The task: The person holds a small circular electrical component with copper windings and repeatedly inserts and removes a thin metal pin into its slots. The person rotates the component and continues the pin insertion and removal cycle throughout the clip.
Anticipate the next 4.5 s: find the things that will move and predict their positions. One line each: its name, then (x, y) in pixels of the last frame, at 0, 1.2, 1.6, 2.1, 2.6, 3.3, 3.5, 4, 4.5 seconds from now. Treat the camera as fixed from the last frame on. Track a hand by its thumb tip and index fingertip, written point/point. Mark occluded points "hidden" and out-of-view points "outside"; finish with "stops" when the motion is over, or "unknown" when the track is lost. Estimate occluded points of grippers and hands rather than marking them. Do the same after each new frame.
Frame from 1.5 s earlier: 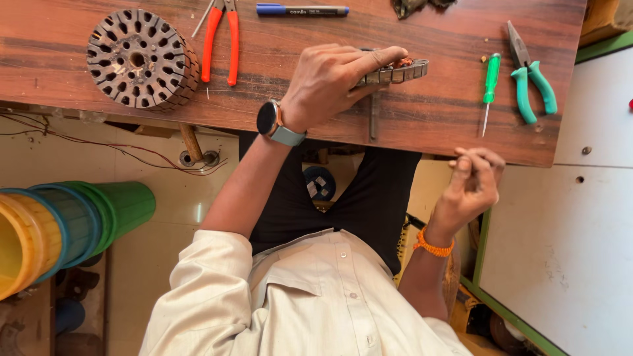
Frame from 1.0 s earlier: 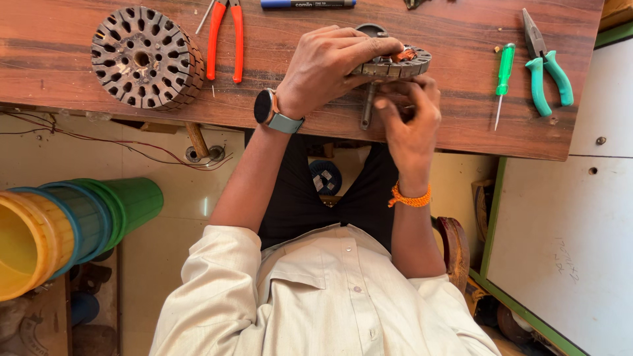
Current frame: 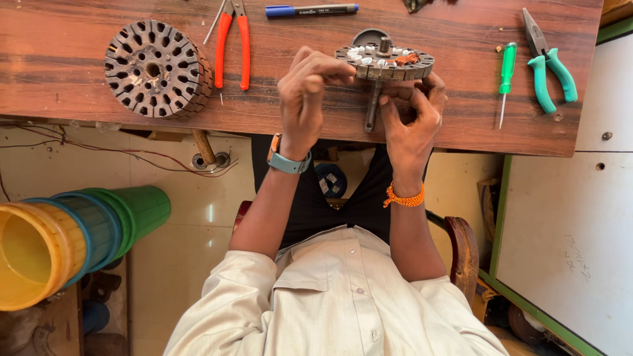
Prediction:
small slotted stator with copper windings and shaft: (384, 63) (347, 91) (353, 88) (352, 89) (346, 85) (344, 93) (344, 87) (359, 91) (356, 89)
thin pin-like copper wire: hidden (367, 94) (362, 96) (355, 99) (347, 102) (355, 112) hidden hidden hidden
left hand: (328, 80)/(352, 69) (354, 107)/(352, 83) (351, 104)/(351, 77) (353, 80)/(331, 4) (344, 86)/(351, 63) (345, 91)/(351, 69) (356, 119)/(355, 67) (361, 110)/(358, 78) (354, 109)/(355, 73)
right hand: (379, 97)/(385, 92) (372, 95)/(378, 102) (389, 51)/(388, 56) (361, 69)/(369, 67) (353, 114)/(365, 105) (361, 127)/(358, 121) (362, 137)/(356, 130) (403, 108)/(406, 110) (388, 36)/(388, 40)

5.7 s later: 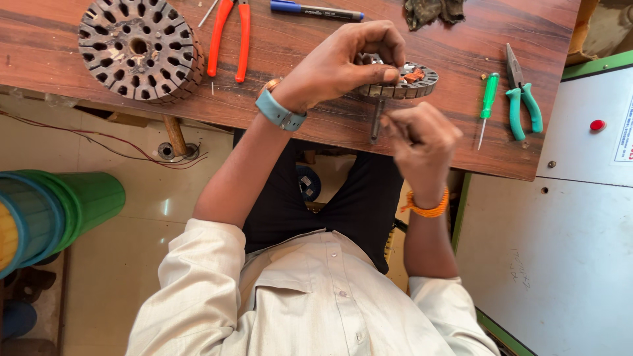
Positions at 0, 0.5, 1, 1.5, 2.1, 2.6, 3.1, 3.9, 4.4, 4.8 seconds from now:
left hand: (403, 81)/(403, 62) (388, 99)/(397, 69) (388, 101)/(397, 71) (399, 69)/outside (401, 90)/(404, 51) (396, 101)/(408, 74) (386, 101)/(404, 69) (389, 82)/(394, 50) (393, 105)/(397, 62) (388, 104)/(399, 78)
right hand: (388, 117)/(390, 121) (442, 111)/(447, 112) (433, 45)/(437, 54) (415, 47)/(423, 51) (394, 112)/(395, 112) (443, 105)/(449, 107) (432, 47)/(436, 53) (391, 99)/(400, 96) (379, 123)/(383, 120) (424, 115)/(429, 114)

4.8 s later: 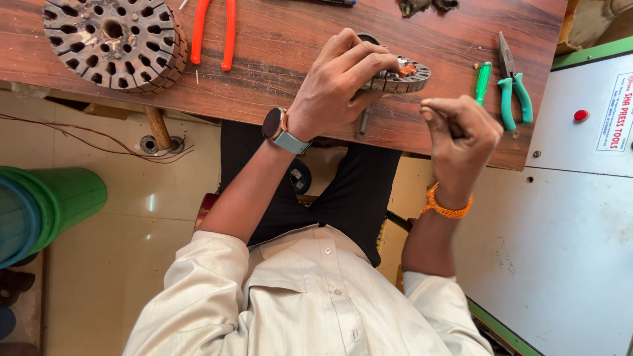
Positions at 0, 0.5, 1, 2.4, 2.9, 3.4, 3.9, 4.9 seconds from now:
thin pin-like copper wire: hidden hidden hidden (417, 80) (406, 81) (396, 81) (405, 77) (421, 69)
left hand: (383, 93)/(396, 62) (383, 93)/(399, 63) (391, 66)/outside (385, 95)/(398, 66) (396, 99)/(381, 13) (395, 71)/(403, 44) (398, 79)/(402, 48) (388, 100)/(410, 68)
right hand: (423, 104)/(429, 103) (423, 45)/(424, 52) (406, 31)/(416, 36) (426, 79)/(427, 81) (411, 27)/(415, 27) (406, 83)/(414, 78) (377, 114)/(384, 115) (431, 65)/(439, 67)

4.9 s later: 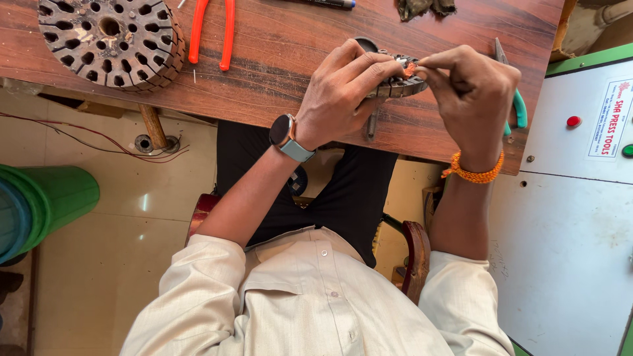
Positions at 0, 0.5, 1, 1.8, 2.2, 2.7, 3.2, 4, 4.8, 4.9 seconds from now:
thin pin-like copper wire: (413, 65) (418, 64) (423, 76) hidden hidden hidden hidden hidden (396, 97) (396, 100)
left hand: (381, 97)/(402, 63) (384, 98)/(402, 63) (386, 94)/(400, 60) (376, 99)/(390, 70) (377, 99)/(393, 69) (377, 99)/(393, 67) (378, 101)/(391, 70) (381, 86)/outside (389, 74)/(393, 56) (390, 75)/(396, 58)
right hand: (424, 61)/(431, 63) (431, 57)/(437, 58) (434, 67)/(442, 67) (447, 80)/(454, 86) (447, 83)/(455, 90) (440, 85)/(449, 96) (443, 80)/(450, 86) (390, 22)/(404, 22) (398, 110)/(407, 111) (396, 114)/(406, 116)

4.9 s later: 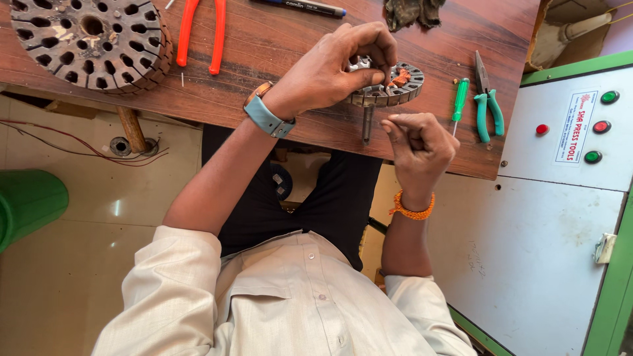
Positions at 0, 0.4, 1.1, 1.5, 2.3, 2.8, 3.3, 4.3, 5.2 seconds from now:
thin pin-like copper wire: (386, 104) (381, 110) hidden hidden hidden (388, 97) hidden hidden (390, 87)
left hand: (381, 78)/(388, 61) (379, 81)/(386, 64) (366, 102)/(384, 76) (363, 101)/(381, 75) (384, 71)/outside (382, 78)/(392, 46) (390, 84)/(394, 53) (375, 106)/(386, 76) (380, 71)/(392, 43)
right hand: (385, 118)/(396, 119) (379, 126)/(386, 129) (420, 128)/(424, 130) (420, 77)/(425, 81) (410, 39)/(418, 40) (390, 106)/(400, 104) (364, 123)/(365, 125) (423, 72)/(426, 75) (398, 90)/(406, 84)

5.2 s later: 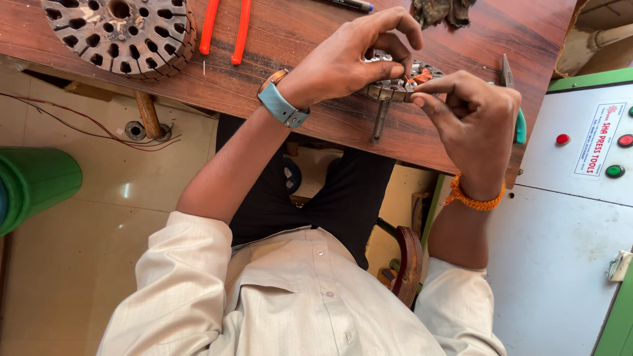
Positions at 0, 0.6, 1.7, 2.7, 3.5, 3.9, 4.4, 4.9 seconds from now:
small slotted stator with copper windings and shaft: (399, 82) (402, 81) (401, 92) (400, 89) (404, 88) (405, 89) (404, 90) (403, 94)
thin pin-like copper wire: (408, 88) hidden hidden hidden (412, 100) (413, 105) hidden hidden
left hand: (399, 72)/(414, 44) (406, 82)/(407, 52) (384, 105)/(409, 79) (411, 71)/outside (408, 74)/(417, 52) (406, 78)/(416, 56) (412, 81)/(417, 57) (398, 107)/(419, 84)
right hand: (417, 91)/(425, 86) (391, 120)/(397, 120) (443, 92)/(446, 99) (426, 28)/(419, 23) (417, 114)/(421, 115) (415, 119)/(422, 118) (382, 134)/(380, 139) (435, 145)/(441, 146)

